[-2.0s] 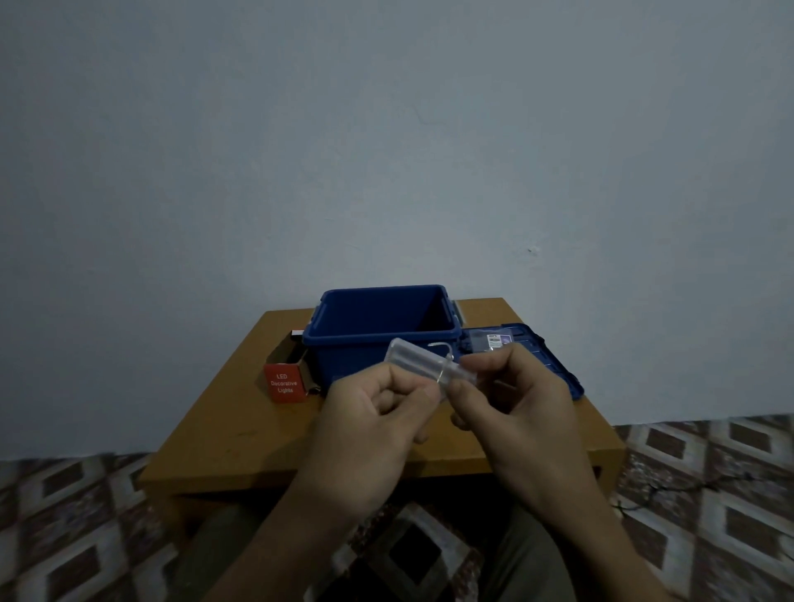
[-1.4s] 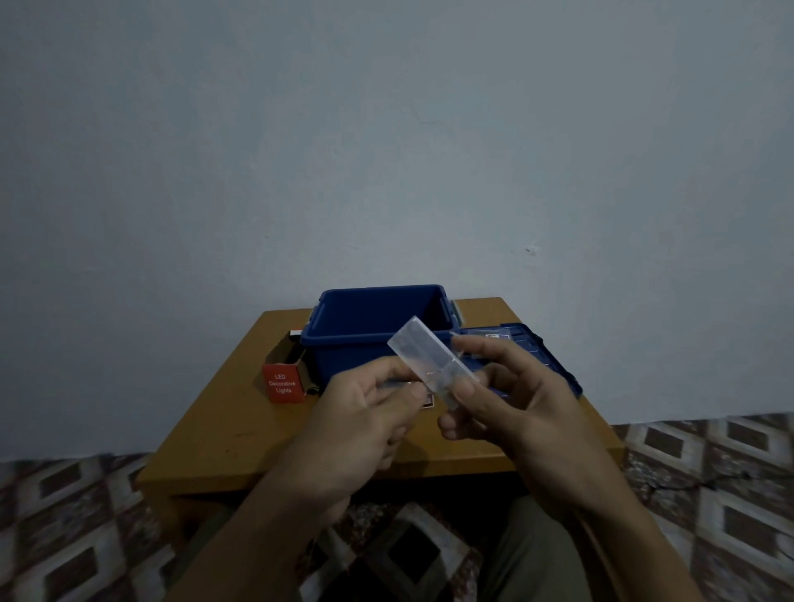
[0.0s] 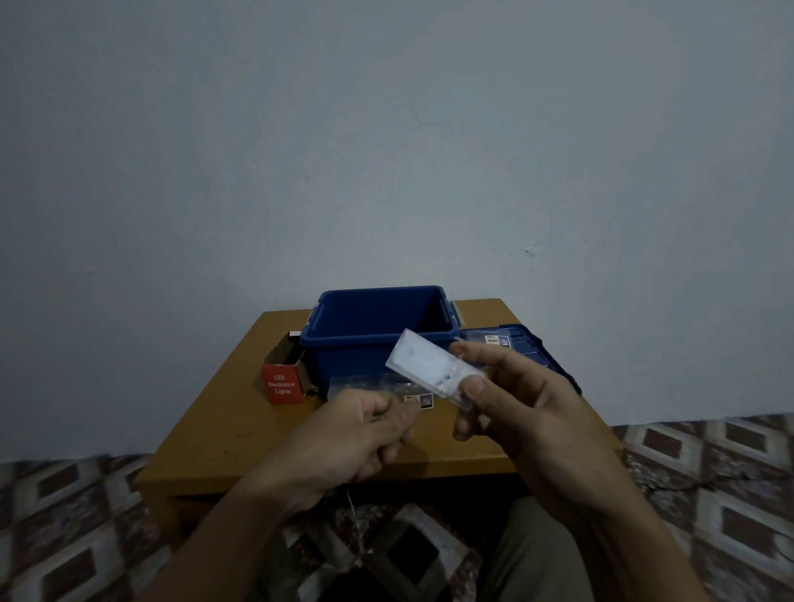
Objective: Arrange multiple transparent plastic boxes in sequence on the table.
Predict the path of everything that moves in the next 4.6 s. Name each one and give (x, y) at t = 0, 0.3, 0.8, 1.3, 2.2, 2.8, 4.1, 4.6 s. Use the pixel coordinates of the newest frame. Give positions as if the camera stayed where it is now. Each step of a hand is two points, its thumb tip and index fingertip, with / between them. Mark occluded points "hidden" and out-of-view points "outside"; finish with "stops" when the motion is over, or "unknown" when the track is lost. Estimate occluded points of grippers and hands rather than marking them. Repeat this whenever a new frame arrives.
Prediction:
clear plastic battery box with string-light wire: (435, 369) (415, 431) (431, 406) (446, 365) (444, 368) (443, 369) (422, 442) (456, 367)
left hand: (424, 400)/(418, 440) (403, 401)/(389, 432) (426, 356)/(422, 387) (430, 374)/(434, 390) (432, 388)/(455, 377) (434, 394)/(458, 378) (423, 360)/(409, 397) (445, 371)/(461, 395)
right hand: (466, 384)/(450, 354) (453, 428)/(427, 408) (445, 413)/(442, 391) (468, 378)/(466, 357) (467, 391)/(460, 364) (467, 388)/(460, 364) (449, 438)/(441, 425) (469, 381)/(470, 365)

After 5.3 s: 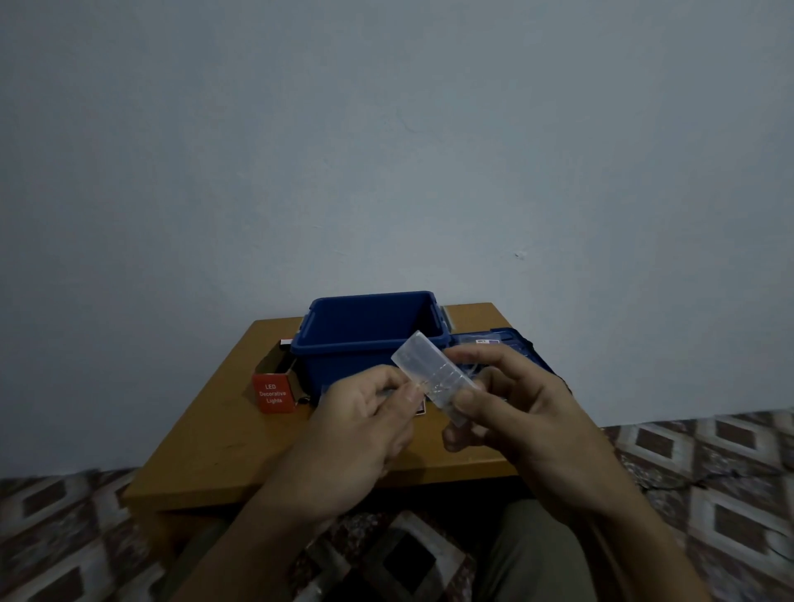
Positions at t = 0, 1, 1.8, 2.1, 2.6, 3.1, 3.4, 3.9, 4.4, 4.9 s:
clear plastic battery box with string-light wire: (435, 375) (442, 371) (424, 427) (422, 447) (449, 376) (440, 367) (440, 368) (438, 370) (448, 363) (449, 371)
left hand: (417, 379)/(434, 395) (425, 396)/(447, 385) (419, 396)/(408, 418) (430, 378)/(409, 411) (426, 380)/(441, 395) (415, 374)/(429, 374) (421, 379)/(433, 373) (421, 382)/(440, 367) (416, 382)/(430, 393) (405, 377)/(404, 407)
right hand: (456, 395)/(442, 360) (460, 381)/(458, 360) (457, 436)/(435, 412) (442, 447)/(432, 428) (461, 392)/(457, 373) (459, 389)/(453, 345) (461, 389)/(450, 349) (460, 388)/(451, 358) (465, 377)/(463, 355) (479, 396)/(455, 367)

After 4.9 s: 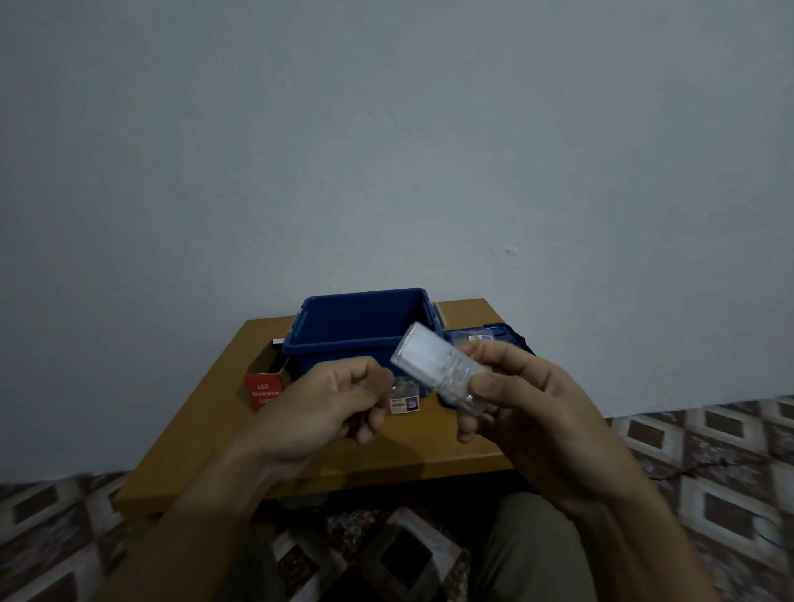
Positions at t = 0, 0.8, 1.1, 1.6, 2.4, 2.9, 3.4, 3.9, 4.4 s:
clear plastic battery box with string-light wire: (440, 367) (435, 379) (431, 374) (429, 370) (435, 366) (445, 369) (416, 443) (432, 389) (430, 373)
left hand: (396, 374)/(396, 404) (410, 366)/(416, 381) (408, 375)/(405, 412) (404, 368)/(425, 368) (408, 381)/(430, 366) (399, 387)/(405, 412) (413, 376)/(395, 409) (405, 386)/(410, 400) (404, 374)/(417, 397)
right hand: (470, 391)/(446, 363) (449, 393)/(443, 371) (446, 388)/(440, 365) (450, 387)/(438, 342) (458, 379)/(447, 343) (471, 397)/(451, 362) (436, 446)/(422, 425) (444, 404)/(434, 377) (446, 386)/(438, 361)

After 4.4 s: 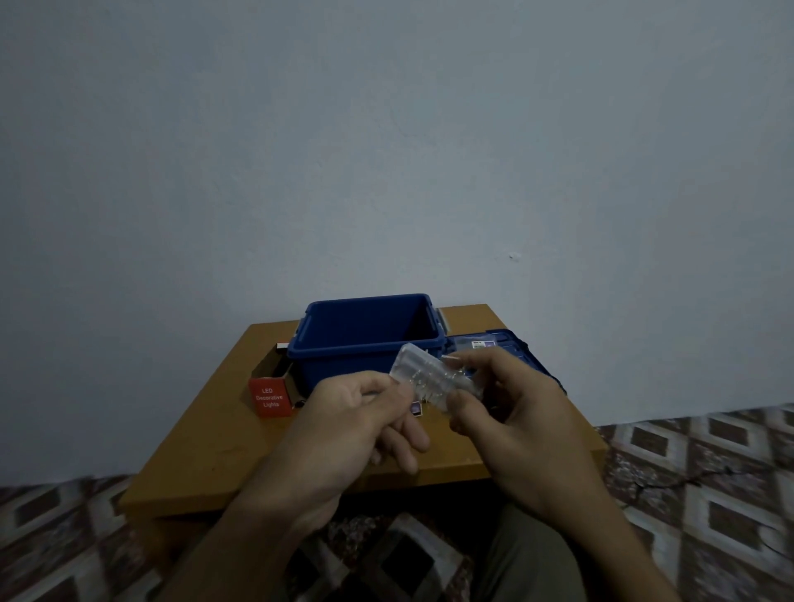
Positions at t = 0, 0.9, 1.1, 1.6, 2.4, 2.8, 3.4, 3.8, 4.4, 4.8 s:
clear plastic battery box with string-light wire: (434, 379) (439, 376) (440, 375) (434, 392) (433, 375) (430, 383) (409, 411) (395, 431) (335, 459) (378, 423)
left hand: (409, 380)/(421, 403) (411, 378)/(418, 380) (412, 372)/(415, 372) (405, 376)/(411, 362) (406, 369)/(413, 373) (412, 376)/(412, 390) (396, 388)/(395, 383) (374, 405)/(377, 399) (313, 434)/(324, 438) (345, 398)/(360, 401)
right hand: (450, 392)/(442, 367) (460, 390)/(445, 354) (462, 399)/(437, 355) (446, 403)/(399, 383) (456, 378)/(432, 353) (446, 394)/(409, 368) (427, 376)/(400, 392) (388, 401)/(378, 408) (325, 435)/(326, 450) (377, 400)/(372, 411)

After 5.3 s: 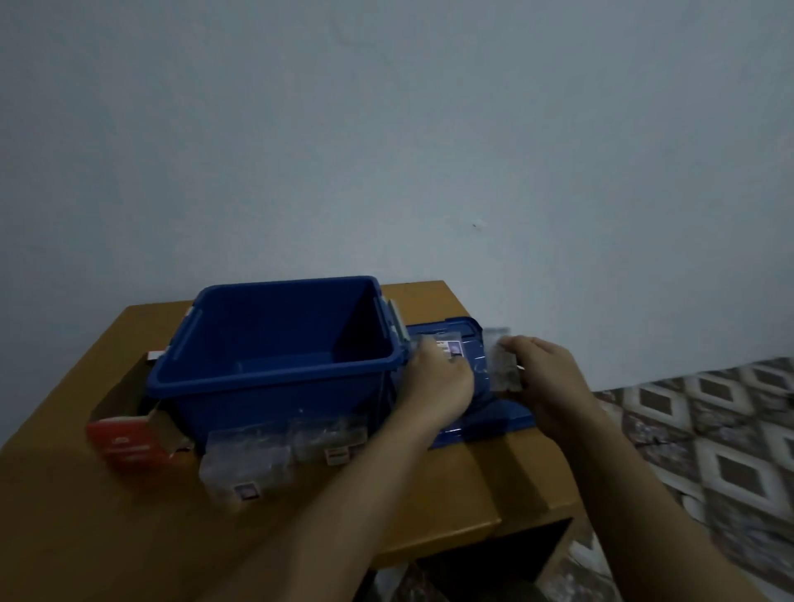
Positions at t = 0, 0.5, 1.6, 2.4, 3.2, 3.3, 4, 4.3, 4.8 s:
clear plastic battery box with string-light wire: (500, 361) (481, 370) (326, 529) (295, 453) (254, 496) (251, 496) (251, 495) (247, 511) (264, 518)
small clear zip bag with label: (443, 346) (451, 345) (287, 494) (303, 495) (283, 514) (282, 514) (277, 513) (269, 523) (281, 520)
left hand: (458, 350)/(446, 337) (450, 348)/(420, 325) (247, 515)/(257, 468) (248, 521)/(261, 468) (241, 530)/(245, 475) (240, 529)/(245, 475) (232, 533)/(232, 475) (237, 532)/(239, 485) (246, 530)/(256, 515)
right hand: (502, 343)/(495, 350) (479, 347)/(470, 360) (320, 496)/(325, 514) (304, 441)/(294, 433) (256, 504)/(257, 481) (250, 513)/(249, 469) (263, 503)/(253, 486) (242, 513)/(246, 488) (273, 528)/(278, 515)

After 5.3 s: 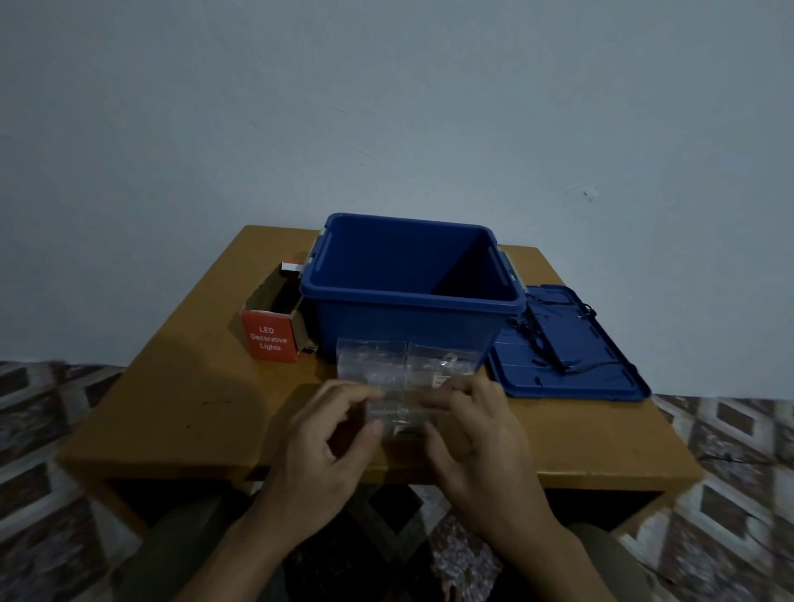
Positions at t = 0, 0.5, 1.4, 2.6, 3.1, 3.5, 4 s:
clear plastic battery box with string-light wire: (399, 412) (401, 412) (404, 416) (406, 418) (454, 403) (443, 389) (433, 384)
small clear zip bag with label: (401, 417) (402, 408) (404, 410) (406, 415) (454, 400) (443, 384) (434, 379)
left hand: (381, 418)/(387, 397) (369, 386)/(371, 391) (369, 400)/(376, 385) (384, 394)/(381, 395) (428, 376)/(439, 412) (421, 374)/(435, 400) (331, 372)/(342, 392)
right hand: (420, 426)/(417, 406) (442, 391)/(437, 395) (433, 411)/(431, 409) (430, 401)/(427, 403) (488, 386)/(485, 392) (476, 370)/(476, 376) (471, 354)/(465, 352)

